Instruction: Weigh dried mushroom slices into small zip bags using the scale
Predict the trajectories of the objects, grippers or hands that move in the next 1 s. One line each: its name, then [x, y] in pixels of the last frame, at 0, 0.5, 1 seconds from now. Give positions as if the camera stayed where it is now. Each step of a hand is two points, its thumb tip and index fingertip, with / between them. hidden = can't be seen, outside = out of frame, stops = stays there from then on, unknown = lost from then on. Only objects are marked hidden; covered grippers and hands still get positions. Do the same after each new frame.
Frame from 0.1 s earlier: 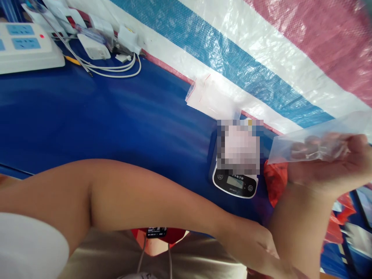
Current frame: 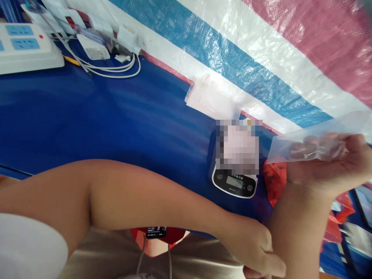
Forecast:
left hand: outside outside/[250, 278] [291, 278]/[256, 276]

